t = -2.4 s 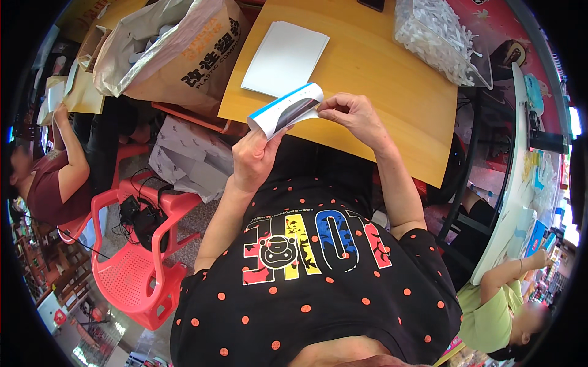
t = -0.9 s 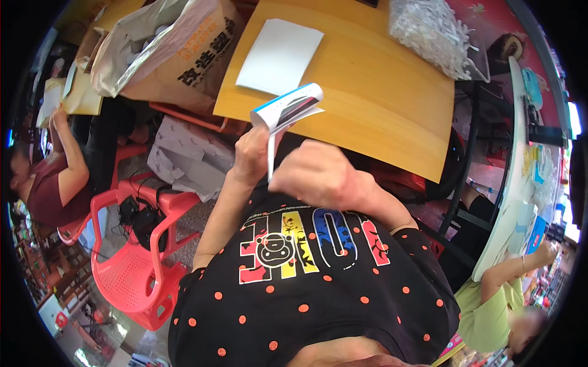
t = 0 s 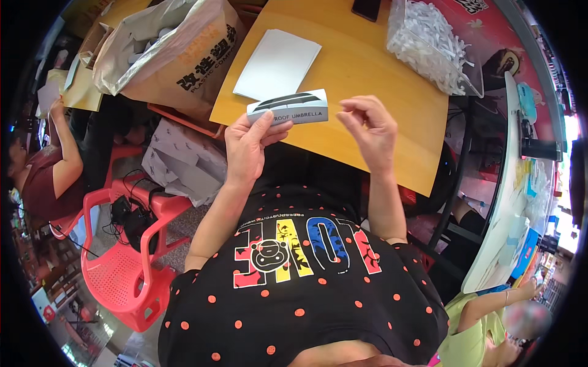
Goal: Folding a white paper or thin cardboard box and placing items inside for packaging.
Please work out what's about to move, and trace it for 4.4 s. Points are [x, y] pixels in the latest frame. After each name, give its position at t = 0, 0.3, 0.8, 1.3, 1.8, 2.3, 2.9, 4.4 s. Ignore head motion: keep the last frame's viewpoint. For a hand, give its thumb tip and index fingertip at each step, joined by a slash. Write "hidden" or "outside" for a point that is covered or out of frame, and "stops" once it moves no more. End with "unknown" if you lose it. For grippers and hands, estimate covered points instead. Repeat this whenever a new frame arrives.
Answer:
printed paper umbrella sleeve: [288, 107] [295, 112] [293, 115] [296, 115] [295, 119] [264, 113] hidden hidden
printed paper umbrella sleeve: [277, 65] [277, 65] [277, 65] [277, 65] [277, 65] [277, 65] [277, 65] [267, 142]
left hand: [266, 114]/[276, 109] [274, 116]/[284, 112] [275, 119]/[283, 115] [294, 122]/[291, 115] [269, 117]/[284, 116] [233, 120]/[232, 126] [152, 58]/[147, 52] [248, 122]/[254, 107]
right hand: [341, 114]/[345, 106] [331, 118]/[335, 115] [321, 116]/[324, 108] [308, 116]/[313, 109] [329, 110]/[318, 117] [322, 112]/[313, 119] [320, 114]/[315, 111] [304, 174]/[302, 166]

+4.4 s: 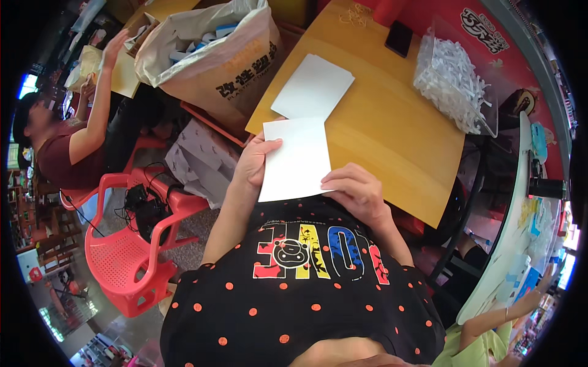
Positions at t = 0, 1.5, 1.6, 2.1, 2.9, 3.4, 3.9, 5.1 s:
printed paper umbrella sleeve: [296, 159] [321, 149] [321, 149] [318, 149] [321, 153] [321, 153] [320, 154] [316, 153]
left hand: [280, 138]/[288, 125] [298, 157]/[312, 151] [297, 156]/[311, 150] [303, 160]/[307, 151] [305, 160]/[314, 154] [305, 162]/[312, 154] [299, 156]/[311, 154] [299, 158]/[311, 155]
right hand: [327, 192]/[327, 185] [351, 148]/[355, 149] [351, 147]/[355, 149] [348, 148]/[347, 148] [347, 150]/[345, 146] [345, 151]/[343, 146] [344, 151]/[341, 148] [339, 150]/[336, 151]

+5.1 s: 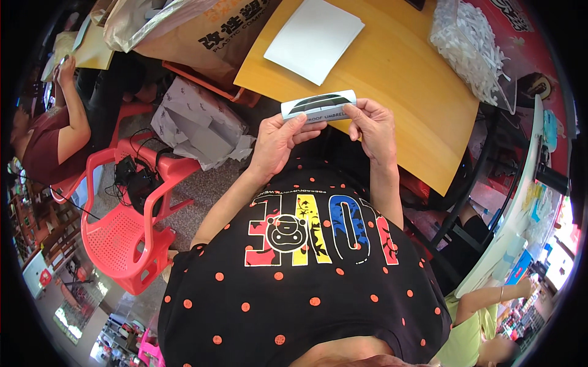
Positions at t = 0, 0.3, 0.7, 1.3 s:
printed paper umbrella sleeve: [319, 107] [320, 107] [315, 104] [319, 92]
left hand: [299, 114]/[314, 110] [301, 112]/[315, 108] [302, 117]/[313, 109] [311, 108]/[319, 101]
right hand: [347, 106]/[344, 106] [349, 105]/[345, 103] [352, 117]/[354, 102] [350, 110]/[353, 104]

